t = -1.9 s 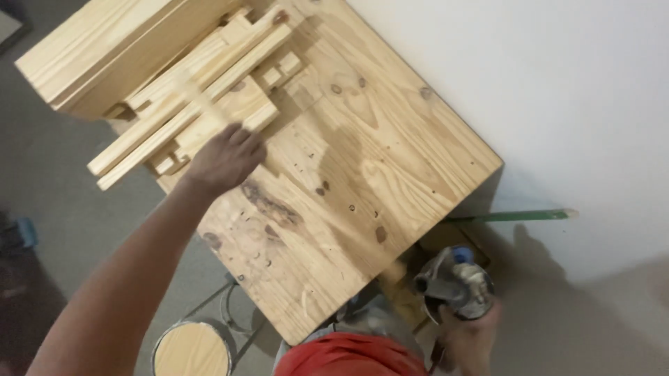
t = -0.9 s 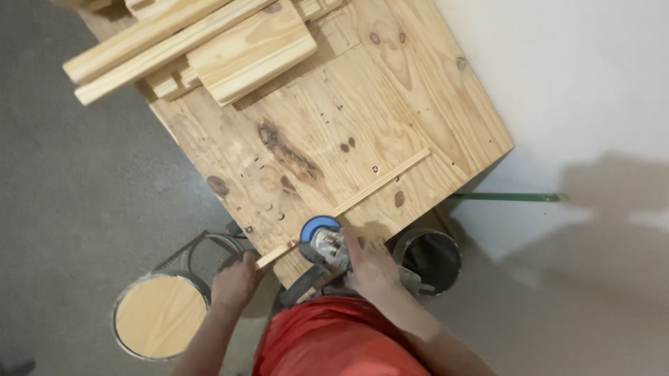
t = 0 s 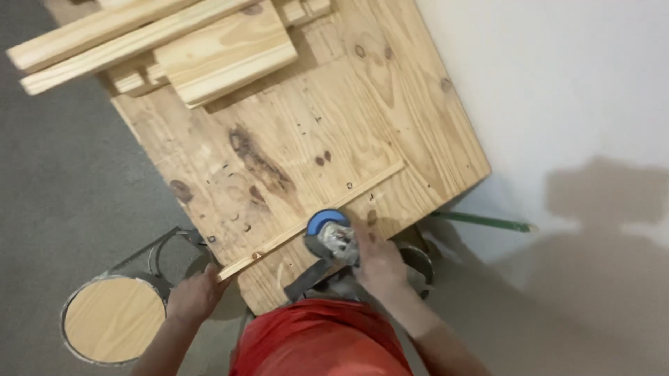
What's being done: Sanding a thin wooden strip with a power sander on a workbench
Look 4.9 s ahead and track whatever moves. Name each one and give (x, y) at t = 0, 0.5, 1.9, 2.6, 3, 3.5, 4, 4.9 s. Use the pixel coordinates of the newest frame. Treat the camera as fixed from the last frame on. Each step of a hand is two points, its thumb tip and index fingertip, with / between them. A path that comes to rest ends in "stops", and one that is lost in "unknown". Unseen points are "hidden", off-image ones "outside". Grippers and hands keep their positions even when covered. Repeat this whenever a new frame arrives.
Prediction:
thin wooden strip: (306, 223) (306, 222) (309, 219) (308, 218) (309, 210) (304, 213) (311, 221) (312, 223)
angle grinder with blue sanding disc: (337, 240) (393, 192) (422, 177) (288, 274) (380, 186) (320, 224) (392, 199) (288, 270)
right hand: (356, 267)/(349, 208) (404, 223)/(411, 182) (437, 205)/(441, 165) (316, 284)/(297, 254) (395, 204)/(400, 173) (350, 236)/(344, 209) (401, 226)/(413, 190) (321, 281)/(301, 249)

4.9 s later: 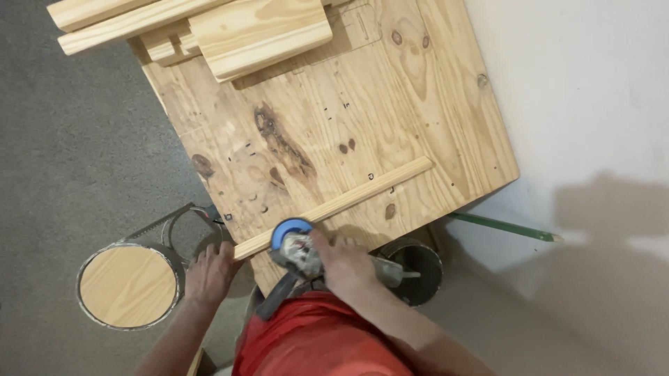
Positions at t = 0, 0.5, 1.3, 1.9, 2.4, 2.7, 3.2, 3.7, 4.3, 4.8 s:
thin wooden strip: (330, 209) (331, 202) (318, 205) (284, 211) (305, 235) (314, 242) (307, 239) (325, 236) (329, 240) (331, 225)
angle grinder with blue sanding disc: (303, 253) (456, 175) (389, 236) outside (430, 335) (431, 312) (429, 308) (434, 312) (423, 315) (443, 296)
left hand: (241, 261)/(226, 257) (244, 258)/(224, 258) (214, 253)/(210, 238) (273, 214)/(281, 197) (380, 261)/(373, 243) (382, 273)/(398, 245) (377, 259)/(398, 244) (390, 269)/(394, 261) (397, 266)/(398, 257) (399, 263)/(407, 246)
right hand: (336, 268)/(319, 233) (462, 208)/(479, 170) (392, 274)/(415, 241) (407, 375)/(443, 372) (419, 360)/(444, 334) (424, 338)/(448, 310) (425, 335)/(444, 306) (429, 337)/(453, 314) (424, 336)/(437, 313) (440, 317)/(457, 293)

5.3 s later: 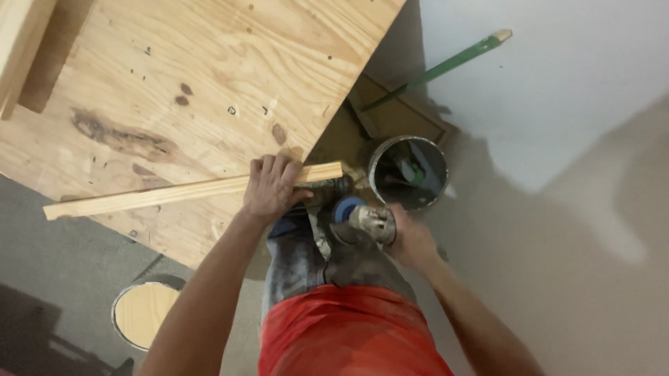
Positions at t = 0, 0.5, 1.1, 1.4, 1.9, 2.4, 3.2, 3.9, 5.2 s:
thin wooden strip: (194, 190) (192, 180) (194, 172) (193, 169) (198, 163) (203, 163) (198, 165) (204, 172) (200, 181)
angle grinder with blue sanding disc: (370, 223) (373, 201) (368, 203) (369, 184) (372, 196) (376, 201) (378, 208) (405, 233) (386, 213)
left hand: (310, 191)/(300, 165) (306, 173)/(297, 165) (309, 167)/(295, 153) (310, 166)/(297, 146) (312, 161)/(295, 143) (316, 163)/(295, 146) (316, 165)/(297, 146) (130, 169)/(112, 198) (318, 195)/(318, 165)
right hand: (383, 243)/(385, 212) (381, 224)/(393, 191) (374, 230)/(386, 197) (371, 207)/(388, 175) (376, 224)/(389, 186) (370, 217)/(379, 183) (375, 219)/(389, 183) (394, 253)/(405, 229) (386, 207)/(394, 196)

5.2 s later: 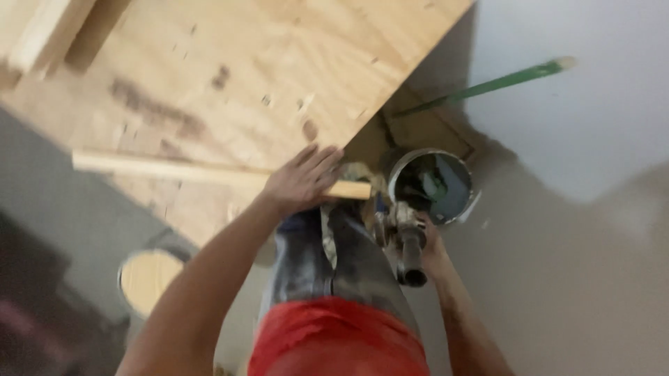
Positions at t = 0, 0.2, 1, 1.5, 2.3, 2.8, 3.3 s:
angle grinder with blue sanding disc: (403, 228) (400, 223) (403, 249) (401, 215) (400, 235) (395, 205) (402, 240)
left hand: (337, 202)/(341, 173) (334, 202)/(338, 174) (333, 193)/(329, 186) (336, 188)/(330, 181) (337, 187)/(351, 173) (340, 185)/(336, 173) (337, 181)/(335, 175)
right hand: (404, 222)/(414, 211) (382, 229)/(403, 205) (394, 278)/(419, 241) (397, 243)/(420, 209) (397, 265)/(420, 228) (397, 239)/(417, 195) (402, 268)/(419, 228)

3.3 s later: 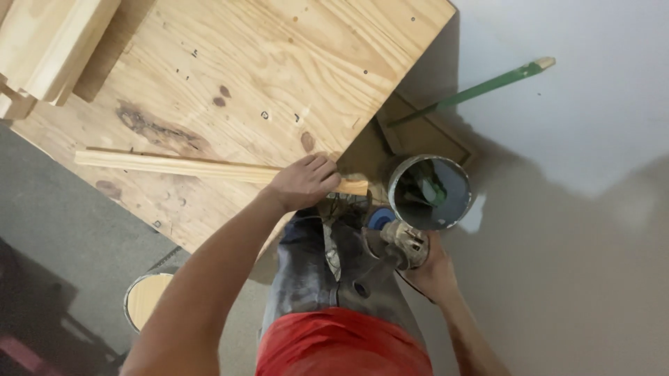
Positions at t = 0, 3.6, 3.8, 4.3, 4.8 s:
thin wooden strip: (222, 170) (145, 220) (117, 211) (94, 205) (113, 198)
angle grinder with blue sanding disc: (401, 240) (339, 323) (335, 324) (337, 339) (320, 338)
left hand: (337, 184)/(334, 178) (141, 263)/(157, 224) (106, 252)/(127, 236) (87, 256)/(108, 221) (92, 255)/(117, 221)
right hand: (402, 268)/(418, 228) (315, 346)/(332, 343) (307, 343)/(332, 342) (312, 350)/(334, 349) (291, 358)/(320, 354)

